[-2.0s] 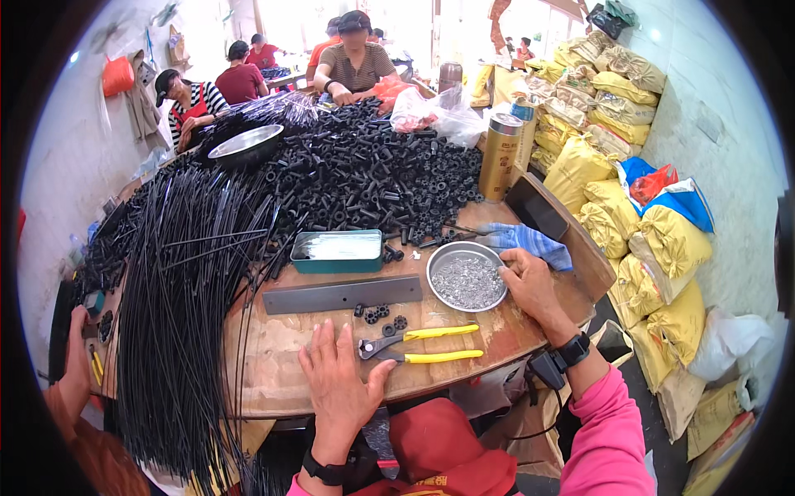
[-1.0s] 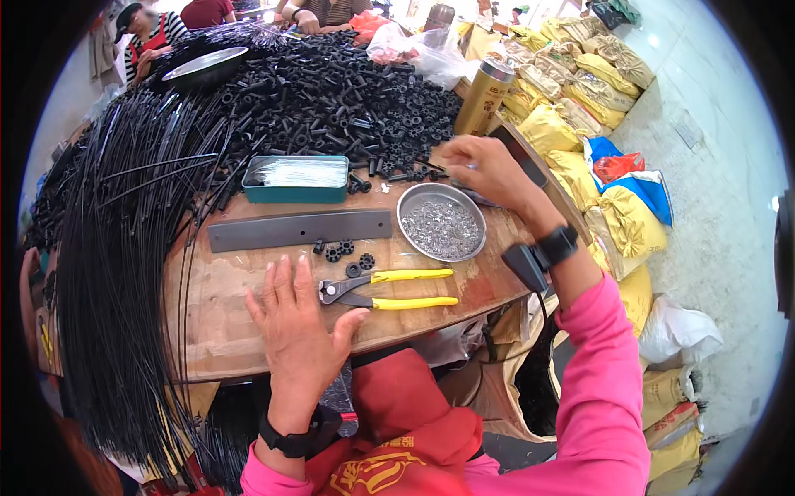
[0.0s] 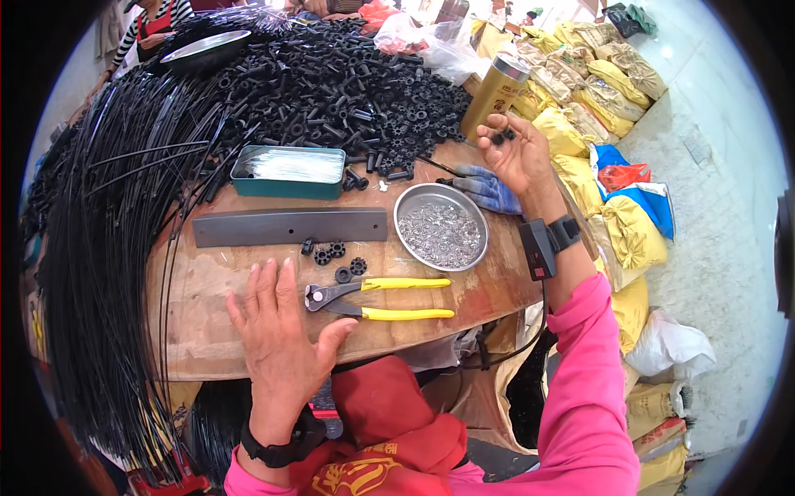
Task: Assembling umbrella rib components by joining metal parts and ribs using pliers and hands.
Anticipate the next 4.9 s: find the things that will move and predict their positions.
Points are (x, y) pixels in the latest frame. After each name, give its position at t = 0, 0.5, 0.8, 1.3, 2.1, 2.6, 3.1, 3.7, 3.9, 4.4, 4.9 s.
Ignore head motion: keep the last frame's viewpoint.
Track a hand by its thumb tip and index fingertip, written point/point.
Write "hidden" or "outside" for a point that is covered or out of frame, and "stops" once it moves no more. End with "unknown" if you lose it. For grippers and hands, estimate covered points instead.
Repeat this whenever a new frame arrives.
handful of black plastic notched rings: (502, 135) (438, 139) (463, 141) (513, 148) (444, 179) hidden hidden (452, 160) (454, 190) (397, 217) (341, 247)
left hand: (342, 322)/(286, 262) (339, 325)/(286, 266) (338, 326)/(285, 267) (340, 321)/(286, 267) (344, 323)/(293, 273) (340, 323)/(291, 274) (346, 320)/(293, 271) (342, 318)/(294, 269) (340, 312)/(292, 265) (342, 313)/(292, 267) (355, 311)/(282, 252)
right hand: (503, 112)/(491, 119) (423, 146)/(437, 139) (421, 147)/(433, 141) (514, 126)/(502, 129) (455, 182)/(451, 178) (411, 117)/(412, 123) (357, 190)/(361, 171) (451, 131)/(425, 139) (479, 142)/(433, 163) (418, 150)/(370, 201) (332, 194)/(335, 220)

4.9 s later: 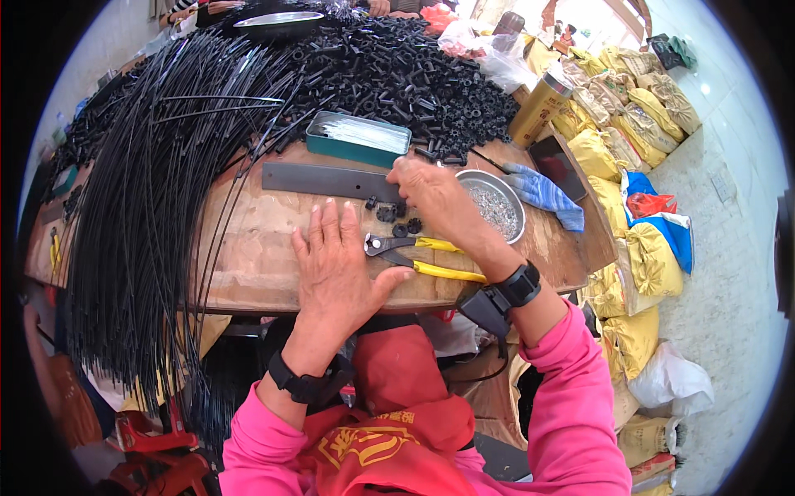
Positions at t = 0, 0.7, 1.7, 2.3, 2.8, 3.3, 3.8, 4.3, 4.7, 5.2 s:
handful of black plastic notched rings: hidden hidden (460, 153) (460, 152) (459, 154) (461, 155) (515, 126) (536, 171) (497, 160) (438, 147)
left hand: (401, 270)/(345, 205) (411, 263)/(361, 195) (409, 268)/(356, 194) unknown
right hand: (404, 159)/(396, 186) (479, 154)/(466, 142) (464, 168)/(451, 148) (462, 167)/(455, 145) (457, 170)/(451, 149) (457, 168)/(452, 153) (516, 124)/(511, 117) (537, 149)/(531, 158) (474, 137)/(473, 147) (438, 150)/(451, 148)

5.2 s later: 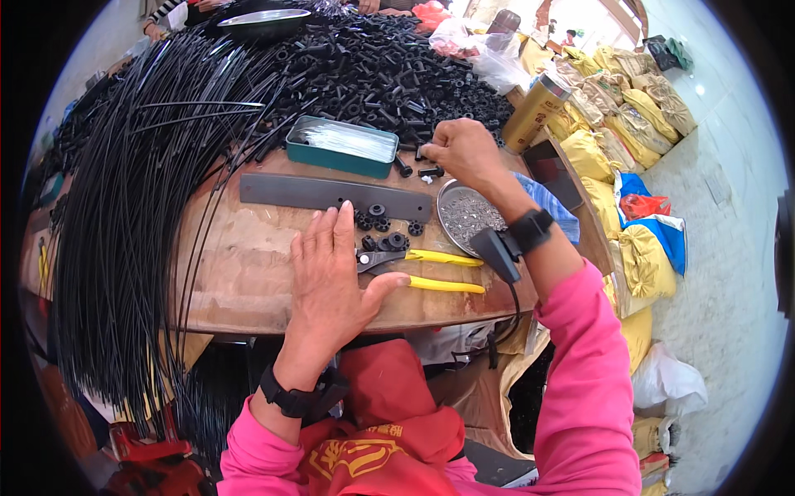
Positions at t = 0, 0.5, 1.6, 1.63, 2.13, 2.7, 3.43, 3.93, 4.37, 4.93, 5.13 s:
handful of black plastic notched rings: (424, 154) (355, 209) (356, 227) (356, 227) (356, 227) (356, 227) (356, 227) (356, 227) (356, 227) hidden hidden
handful of black plastic notched rings: hidden hidden (453, 140) (455, 140) (481, 142) (460, 152) (476, 141) (433, 171) (381, 211) stops
right hand: (424, 157)/(438, 154) (367, 213)/(366, 194) (451, 151)/(442, 141) (460, 143)/(453, 137) (470, 149)/(472, 143) (452, 161)/(460, 150) (472, 130)/(476, 146) (446, 150)/(457, 147) (374, 219)/(379, 202) (479, 154)/(469, 134) (472, 157)/(460, 136)

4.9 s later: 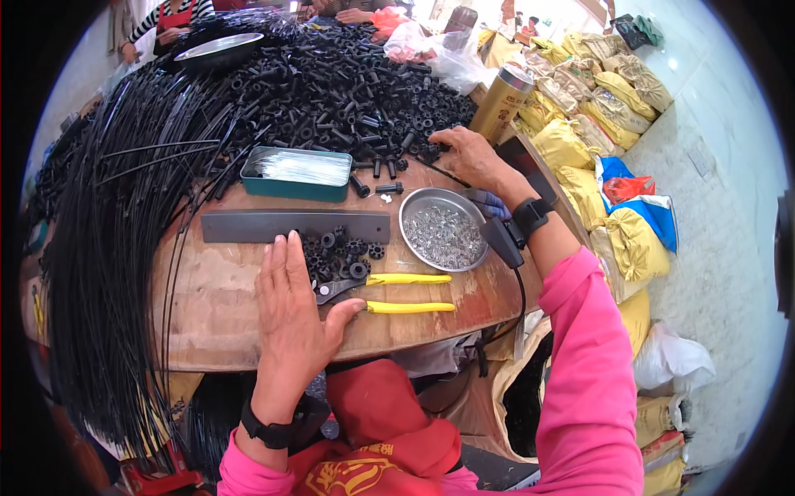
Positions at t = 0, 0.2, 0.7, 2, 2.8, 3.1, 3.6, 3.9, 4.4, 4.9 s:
handful of black plastic notched rings: (437, 148) (426, 155) (425, 164) (478, 169) hidden hidden hidden hidden (434, 179) (370, 205)
left hand: (345, 302)/(290, 236) (343, 305)/(289, 236) (343, 308)/(290, 238) (351, 308)/(294, 238) (350, 312)/(300, 242) (349, 314)/(301, 243) (348, 314)/(300, 245) (358, 311)/(302, 243) (355, 303)/(301, 240) (357, 301)/(295, 238)
right hand: (443, 160)/(431, 141) (438, 164)/(423, 144) (432, 176)/(423, 154) (465, 145)/(466, 146) (414, 148)/(428, 148) (414, 152)/(422, 149) (406, 152)/(411, 145) (413, 153)/(421, 148) (436, 146)/(420, 154) (371, 144)/(353, 194)

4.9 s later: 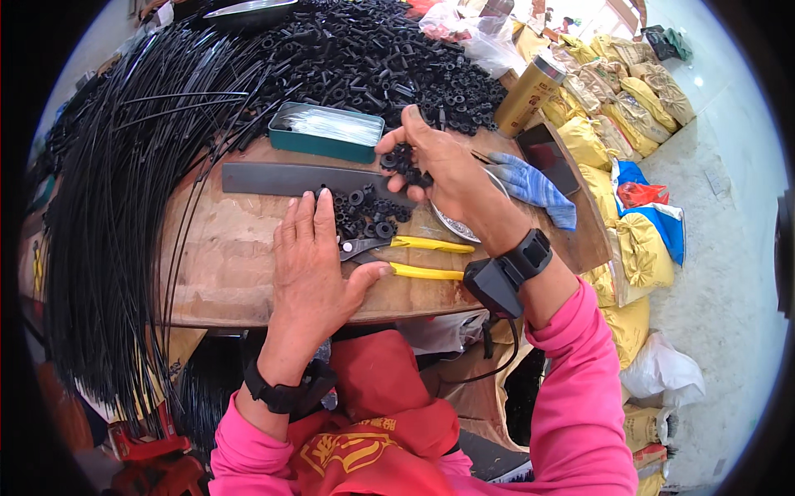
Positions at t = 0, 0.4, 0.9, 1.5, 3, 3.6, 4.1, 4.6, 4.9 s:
handful of black plastic notched rings: (405, 166) (360, 206) stops
handful of black plastic notched rings: hidden hidden hidden (464, 127) (469, 143) (478, 146) (522, 143) (527, 143) (530, 143)
left hand: (378, 264)/(321, 194) (374, 258)/(313, 189) (371, 262)/(311, 189) (323, 238)/(276, 186) (328, 243)/(323, 199) (323, 243)/(305, 198) (329, 246)/(303, 200) stops
right hand: (411, 108)/(386, 156) (341, 147)/(357, 173) (484, 124)/(479, 125) (468, 140)/(455, 124) (479, 156)/(468, 140) (477, 156)/(469, 142) (525, 118)/(512, 122) (446, 137)/(463, 136) (451, 134)/(468, 136)

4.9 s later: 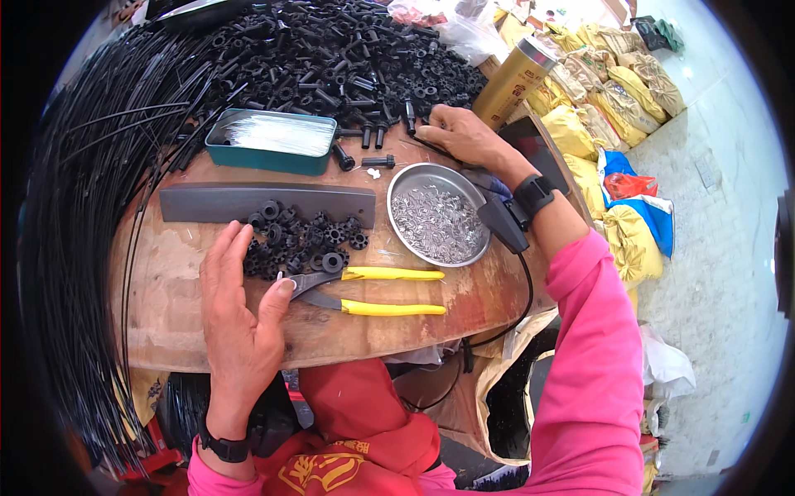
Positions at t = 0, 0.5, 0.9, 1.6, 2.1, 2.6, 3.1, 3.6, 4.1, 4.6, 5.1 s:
handful of black plastic notched rings: (513, 143) (518, 143) (518, 144) (517, 146) (403, 231) (293, 282) (314, 327) (314, 327) hidden hidden hidden
left hand: (276, 283)/(246, 229) (287, 288)/(246, 229) (281, 287)/(248, 228) (285, 282)/(248, 229) (325, 285)/(255, 218) (301, 271)/(283, 217) (319, 250)/(318, 201) (262, 253)/(269, 207) (272, 253)/(288, 214) (233, 265)/(217, 216) (239, 315)/(147, 256)
right hand: (420, 131)/(441, 131) (548, 115)/(513, 120) (442, 117)/(454, 118) (517, 109)/(491, 114) (434, 105)/(385, 161) (344, 183)/(343, 198) (357, 276)/(361, 259) (342, 224)/(346, 220) (328, 229)/(338, 221) (348, 221)/(348, 215) (166, 267)/(175, 264)

